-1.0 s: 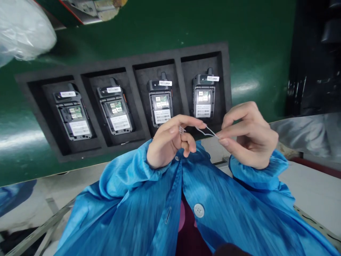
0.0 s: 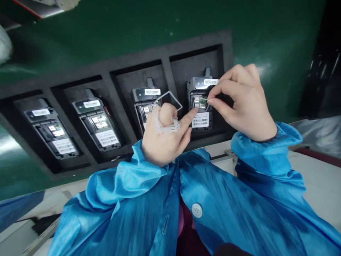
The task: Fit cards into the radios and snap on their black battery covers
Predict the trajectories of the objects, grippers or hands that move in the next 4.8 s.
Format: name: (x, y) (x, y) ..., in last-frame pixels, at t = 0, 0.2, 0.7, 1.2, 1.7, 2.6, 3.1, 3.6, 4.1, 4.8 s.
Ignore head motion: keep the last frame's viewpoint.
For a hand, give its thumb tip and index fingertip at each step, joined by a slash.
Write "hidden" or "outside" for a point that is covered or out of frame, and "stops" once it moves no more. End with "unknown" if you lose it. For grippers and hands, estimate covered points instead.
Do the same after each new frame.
bunch of white rectangular gaskets: (166, 124) (170, 124) (172, 124) (170, 123) (177, 116) (173, 113) (169, 119) (170, 120) (173, 112) (165, 114)
thin white rectangular gasket: (170, 102) (172, 103) (174, 102) (172, 103) (176, 96) (175, 95) (173, 100) (175, 100) (176, 94) (171, 99)
left hand: (187, 129)/(196, 107) (189, 129)/(196, 108) (191, 128)/(197, 110) (189, 127)/(195, 107) (196, 123)/(195, 98) (192, 122)/(194, 102) (191, 124)/(194, 109) (189, 125)/(197, 106) (191, 120)/(195, 96) (192, 127)/(193, 111)
right hand: (211, 97)/(210, 98) (211, 97)/(209, 97) (209, 98)/(209, 94) (219, 114)/(206, 111) (215, 112)/(208, 98) (214, 113)/(210, 97) (209, 112)/(197, 100) (224, 113)/(211, 105) (221, 111)/(215, 99) (213, 113)/(210, 98)

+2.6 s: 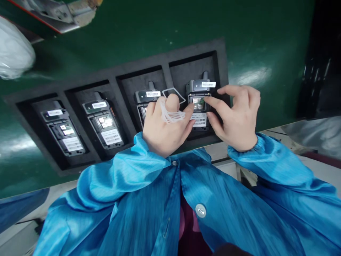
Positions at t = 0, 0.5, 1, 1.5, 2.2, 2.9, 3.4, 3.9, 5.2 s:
bunch of white rectangular gaskets: (172, 114) (168, 119) (170, 120) (172, 113) (164, 114) (121, 158) (98, 160) (54, 139) (121, 141)
thin white rectangular gasket: (174, 97) (172, 101) (174, 102) (175, 96) (170, 100) (142, 156) (125, 156) (142, 123) (147, 115)
left hand: (190, 121)/(192, 104) (189, 124)/(192, 109) (187, 125)/(194, 107) (189, 120)/(193, 97) (190, 126)/(190, 111) (142, 208)/(143, 202) (85, 172)/(127, 142) (88, 145)/(113, 140) (146, 144)/(144, 121)
right hand: (211, 114)/(206, 99) (206, 112)/(195, 101) (219, 113)/(208, 105) (217, 112)/(211, 100) (210, 113)/(207, 99) (154, 150)/(151, 143) (145, 153)/(142, 155) (151, 121)/(153, 123) (154, 109)/(159, 106)

